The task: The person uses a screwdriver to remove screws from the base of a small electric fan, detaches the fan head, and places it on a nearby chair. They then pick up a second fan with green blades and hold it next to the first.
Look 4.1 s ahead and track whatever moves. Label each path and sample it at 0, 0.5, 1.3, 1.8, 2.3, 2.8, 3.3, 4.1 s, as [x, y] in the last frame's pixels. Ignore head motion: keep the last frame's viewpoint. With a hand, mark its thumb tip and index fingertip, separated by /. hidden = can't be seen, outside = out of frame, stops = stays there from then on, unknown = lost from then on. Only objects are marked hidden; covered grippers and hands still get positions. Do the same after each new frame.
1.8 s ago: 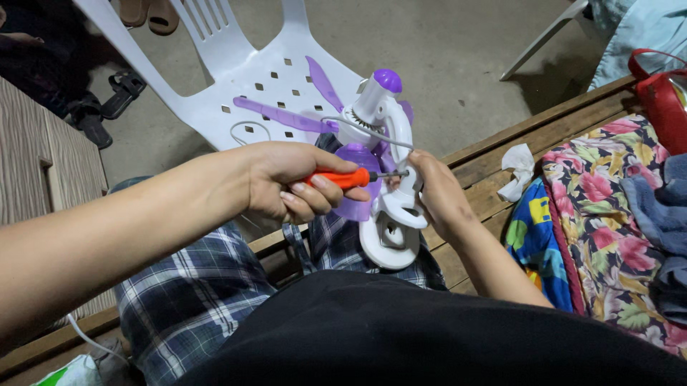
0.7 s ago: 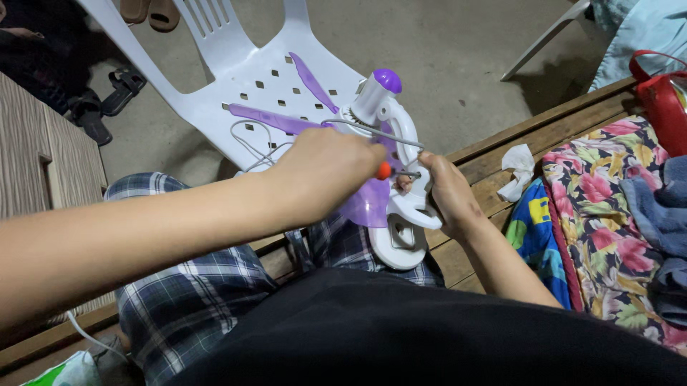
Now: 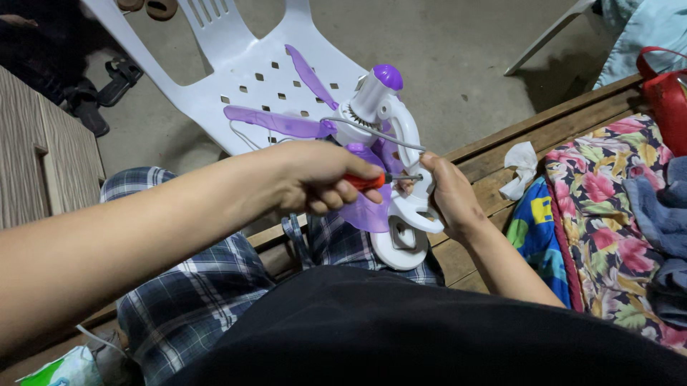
orange-handled screwdriver: [371, 180] [370, 183] [368, 188] [393, 173] [410, 176] [378, 174] [364, 191] [400, 175]
left hand: [380, 172]/[375, 199] [380, 199]/[377, 194] [377, 173]/[381, 201] [408, 184]/[375, 186] [386, 194]/[372, 192] [380, 190]/[358, 179] [366, 177]/[380, 208] [391, 186]/[374, 185]

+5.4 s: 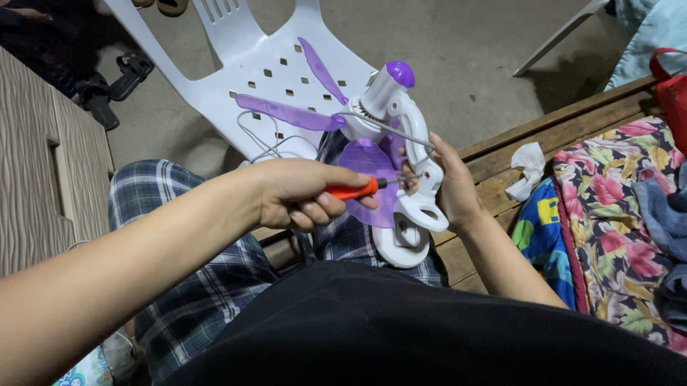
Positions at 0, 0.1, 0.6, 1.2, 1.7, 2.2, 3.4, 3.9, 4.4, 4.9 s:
orange-handled screwdriver: [366, 187] [368, 189] [372, 188] [371, 187] [371, 190] [371, 190] [373, 178] [361, 167] [324, 184] [367, 141]
small fan with purple blades: [389, 139] [390, 140] [388, 140] [388, 140] [387, 140] [387, 141] [383, 137] [380, 138] [381, 132] [407, 107]
left hand: [363, 176]/[370, 208] [365, 180]/[370, 211] [372, 177]/[378, 208] [370, 175]/[377, 206] [369, 178]/[377, 209] [368, 179]/[375, 209] [375, 191]/[349, 187] [353, 180]/[346, 165] [332, 197]/[328, 212] [376, 153]/[365, 166]
right hand: [436, 136]/[402, 153] [434, 134]/[401, 152] [431, 135]/[401, 155] [430, 135]/[402, 155] [428, 136]/[400, 154] [427, 136]/[400, 155] [420, 135]/[399, 156] [417, 136]/[390, 157] [397, 158]/[385, 127] [450, 71]/[427, 85]

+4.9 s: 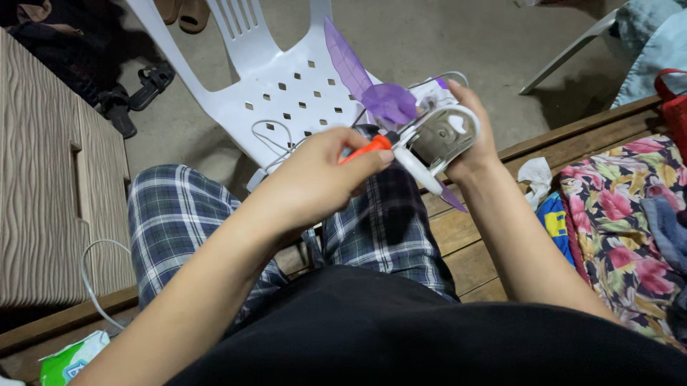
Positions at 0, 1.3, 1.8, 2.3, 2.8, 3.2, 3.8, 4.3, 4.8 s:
orange-handled screwdriver: [377, 145] [403, 123] [405, 121] [391, 127] [361, 134] [347, 162] [339, 166] [350, 149] [321, 140]
small fan with purple blades: [413, 116] [404, 91] [403, 86] [403, 95] [405, 106] [432, 124] [455, 100] [440, 92] [427, 106]
left hand: [385, 156]/[373, 169] [400, 126]/[388, 120] [397, 129]/[389, 118] [387, 124]/[368, 129] [362, 138]/[344, 147] [340, 165]/[347, 173] [374, 177]/[350, 196] [376, 140]/[381, 153] [340, 123]/[350, 132]
right hand: [455, 82]/[433, 95] [441, 54]/[411, 77] [442, 56]/[407, 77] [442, 58]/[419, 75] [446, 62]/[421, 82] [479, 119]/[455, 117] [526, 130]/[497, 114] [517, 134]/[486, 112] [509, 138]/[473, 115]

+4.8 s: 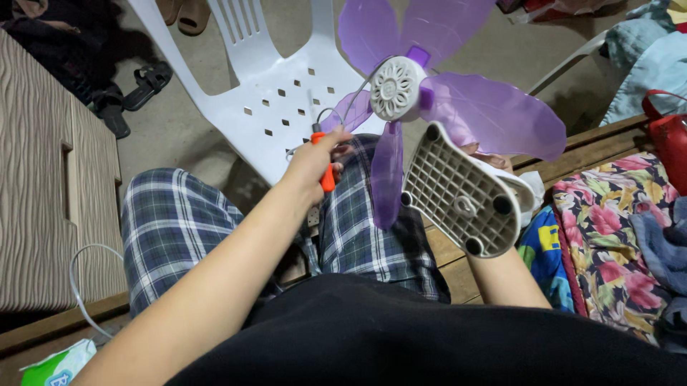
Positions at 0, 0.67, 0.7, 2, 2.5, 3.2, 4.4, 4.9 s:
orange-handled screwdriver: [320, 145] [290, 150] [284, 150] [398, 142] [369, 124] outside [277, 80] [238, 80]
small fan with purple blades: [427, 116] [440, 134] [439, 139] [475, 184] [477, 177] [421, 59] [327, 47] [309, 26]
left hand: [340, 128]/[349, 138] [294, 120]/[297, 120] [288, 120]/[290, 120] [403, 159]/[415, 133] [369, 140]/[385, 113] outside [322, 66]/[300, 56] [270, 52]/[262, 51]
right hand: [505, 150]/[471, 126] [500, 164]/[466, 149] [495, 168]/[465, 153] [505, 174]/[505, 158] [482, 177]/[476, 178] [449, 64]/[437, 60] [371, 13]/[342, 9] [316, 23]/[301, 30]

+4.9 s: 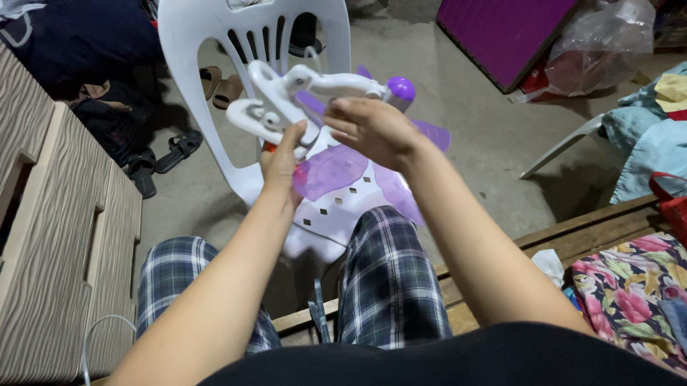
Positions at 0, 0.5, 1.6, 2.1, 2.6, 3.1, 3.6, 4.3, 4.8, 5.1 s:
orange-handled screwdriver: [270, 147] [278, 194] [243, 103] [247, 85] [251, 162] [255, 199] [257, 215] [287, 202] [295, 194] [287, 198]
small fan with purple blades: [338, 102] [328, 134] [351, 128] [370, 113] [367, 126] [337, 114] [324, 116] [312, 96] [301, 103] [288, 122]
left hand: [302, 124]/[294, 120] [288, 154]/[295, 152] [270, 127]/[260, 91] [276, 98]/[260, 80] [272, 154]/[263, 163] [269, 180]/[262, 194] [278, 196]/[267, 206] [290, 183]/[294, 185] [299, 175]/[292, 169] [291, 181]/[284, 174]
right hand: [346, 102]/[331, 106] [360, 121]/[364, 106] [397, 117]/[387, 133] [416, 81]/[394, 104] [399, 83]/[378, 102] [371, 115]/[349, 98] [388, 83]/[356, 95] [383, 107]/[373, 97] [373, 114]/[366, 108] [361, 130]/[358, 130]

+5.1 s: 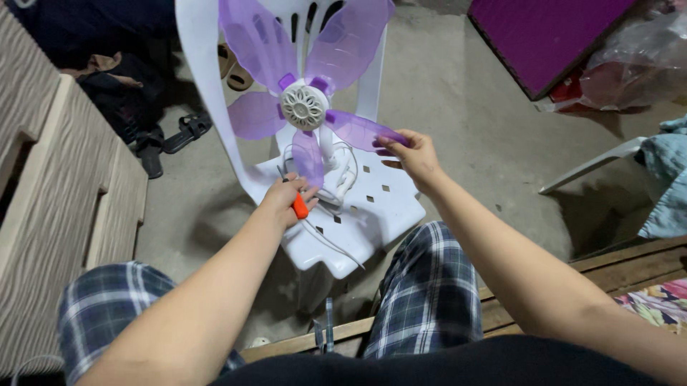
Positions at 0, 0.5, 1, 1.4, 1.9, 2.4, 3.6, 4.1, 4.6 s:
orange-handled screwdriver: [296, 199] [259, 200] [201, 222] [35, 309] outside outside outside outside [4, 310]
small fan with purple blades: [308, 124] [317, 126] [299, 140] stops
small fan with green blades: hidden hidden outside outside outside outside outside outside [152, 96]
left hand: [302, 183]/[295, 174] [260, 174]/[262, 168] [208, 212]/[212, 202] [62, 300]/[54, 273] outside outside outside outside outside/[15, 258]
right hand: [384, 140]/[381, 139] [382, 141]/[416, 142] [320, 173]/[317, 177] [181, 188]/[181, 184] outside outside outside [72, 197]/[53, 187] [181, 96]/[172, 85]

